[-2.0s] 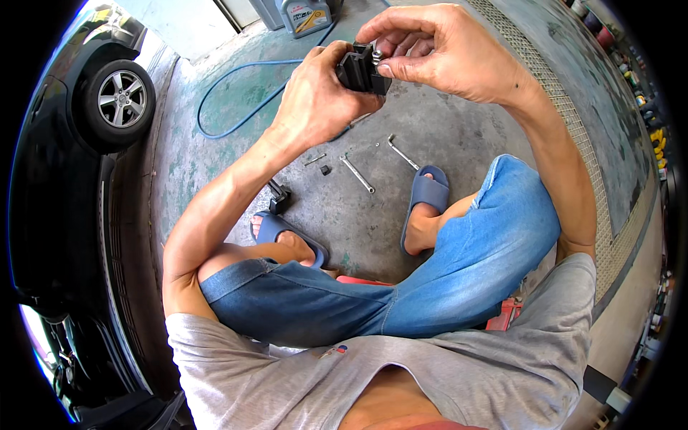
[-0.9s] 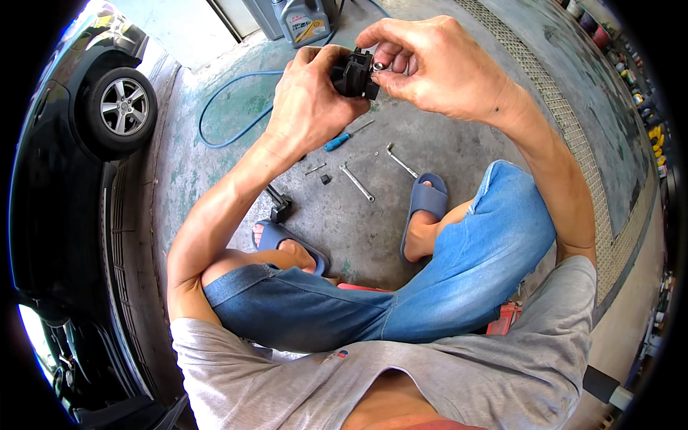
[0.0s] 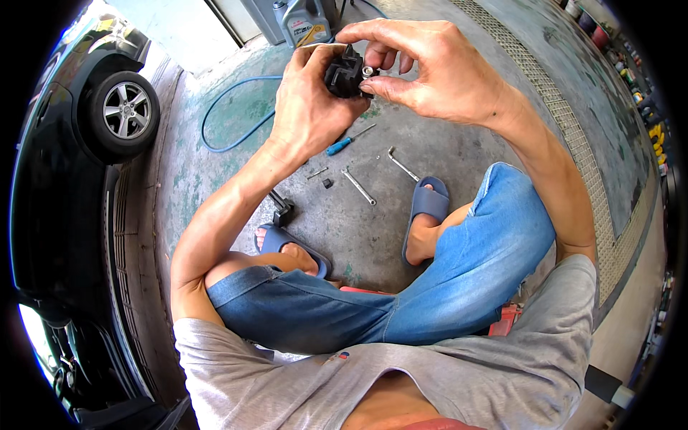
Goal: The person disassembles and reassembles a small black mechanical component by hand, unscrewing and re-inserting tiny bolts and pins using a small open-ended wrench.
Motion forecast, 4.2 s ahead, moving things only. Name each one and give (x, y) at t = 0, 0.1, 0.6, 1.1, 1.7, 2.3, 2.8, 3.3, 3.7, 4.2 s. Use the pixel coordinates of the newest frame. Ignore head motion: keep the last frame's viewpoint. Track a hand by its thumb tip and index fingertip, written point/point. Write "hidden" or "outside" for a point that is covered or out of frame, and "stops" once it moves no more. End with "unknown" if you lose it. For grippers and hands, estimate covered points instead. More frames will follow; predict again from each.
left hand: (362, 98)/(342, 51) (362, 98)/(342, 50) (362, 92)/(339, 39) (362, 92)/(339, 38) (364, 91)/(341, 47) (363, 92)/(341, 38) stops

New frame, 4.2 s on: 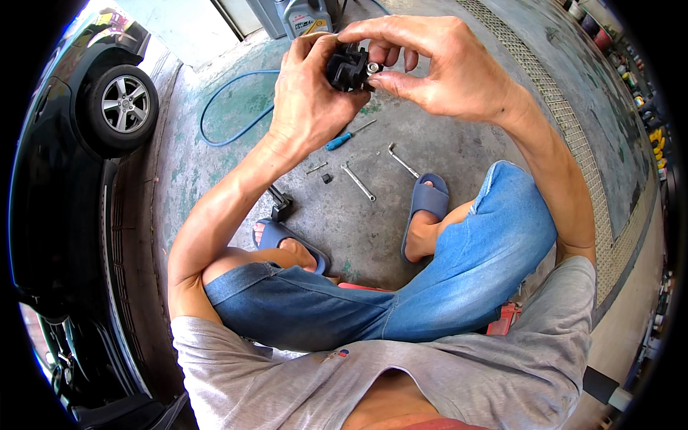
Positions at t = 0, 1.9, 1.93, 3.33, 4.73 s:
black mechanical component with ribbed pad: (349, 68) (363, 80) (362, 80) (361, 74) (355, 68)
left hand: (360, 86)/(343, 33) (367, 110)/(345, 88) (366, 110)/(344, 88) (360, 99)/(354, 50) (356, 90)/(350, 42)
right hand: (378, 78)/(342, 39) (400, 57)/(377, 34) (400, 57)/(377, 35) (401, 57)/(372, 30) (396, 58)/(367, 26)

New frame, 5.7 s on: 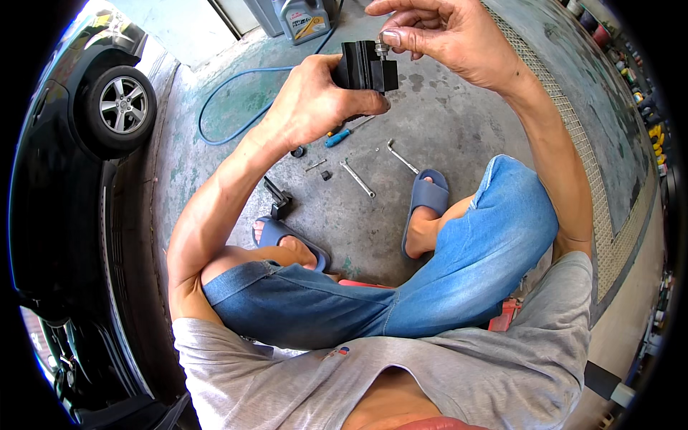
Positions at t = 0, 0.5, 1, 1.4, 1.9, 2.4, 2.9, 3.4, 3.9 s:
left hand: (379, 110)/(364, 96) (374, 108)/(357, 96) (372, 104)/(352, 92) (372, 105)/(351, 93) (373, 104)/(351, 94) (371, 106)/(348, 94) (370, 109)/(346, 93) stops
right hand: (387, 41)/(370, 12) (391, 41)/(371, 11) (400, 45)/(376, 14) (401, 53)/(376, 18) (399, 56)/(375, 26) (402, 56)/(376, 32) stops

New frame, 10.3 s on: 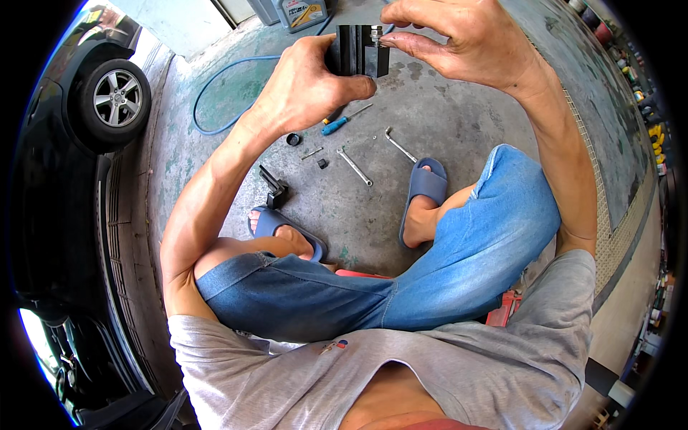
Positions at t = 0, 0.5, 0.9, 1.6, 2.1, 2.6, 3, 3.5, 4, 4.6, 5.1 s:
black mechanical component with ribbed pad: (356, 53) (356, 52) (356, 52) (356, 53) (312, 65) (288, 169) (290, 116) (290, 103) (306, 98) (328, 82) (331, 93)
left hand: (364, 91)/(348, 72) (364, 90)/(348, 72) (363, 90)/(349, 71) (366, 90)/(350, 74) (335, 68)/(341, 49) (295, 112)/(318, 117) (279, 75)/(284, 57) (306, 142)/(276, 63) (328, 139)/(285, 56) (327, 121)/(301, 56) (324, 132)/(300, 61)
right hand: (394, 39)/(402, 23) (395, 39)/(403, 23) (396, 39)/(402, 23) (398, 39)/(406, 26) (377, 26)/outside (326, 133)/(285, 104) (335, 93)/(303, 65) (324, 107)/(309, 83) (343, 106)/(331, 82) (357, 103)/(359, 73) (366, 110)/(369, 84)

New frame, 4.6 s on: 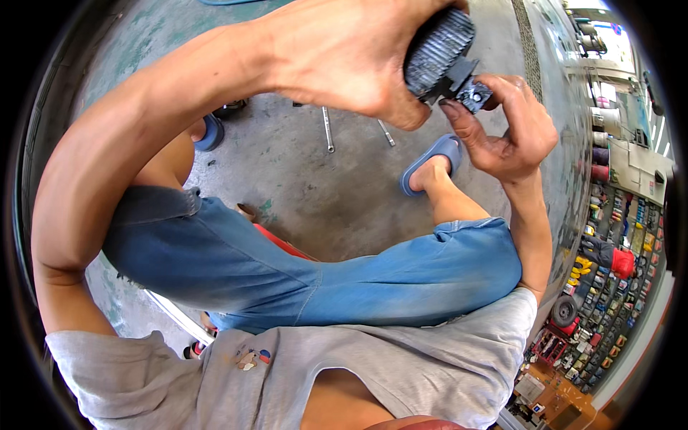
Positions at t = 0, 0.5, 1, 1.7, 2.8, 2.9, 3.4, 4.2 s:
black mechanical component with ribbed pad: (446, 62) (430, 71) (432, 68) (427, 69) (428, 69) stops
left hand: (420, 107)/(459, 16) (403, 115)/(452, 19) (409, 108)/(448, 18) (407, 109)/(452, 16) (405, 103)/(451, 16) stops
right hand: (438, 102)/(474, 83) (430, 109)/(459, 93) (423, 109)/(460, 100) (420, 108)/(465, 107) (425, 105)/(463, 97) (427, 103)/(457, 87) (425, 102)/(456, 87) unknown

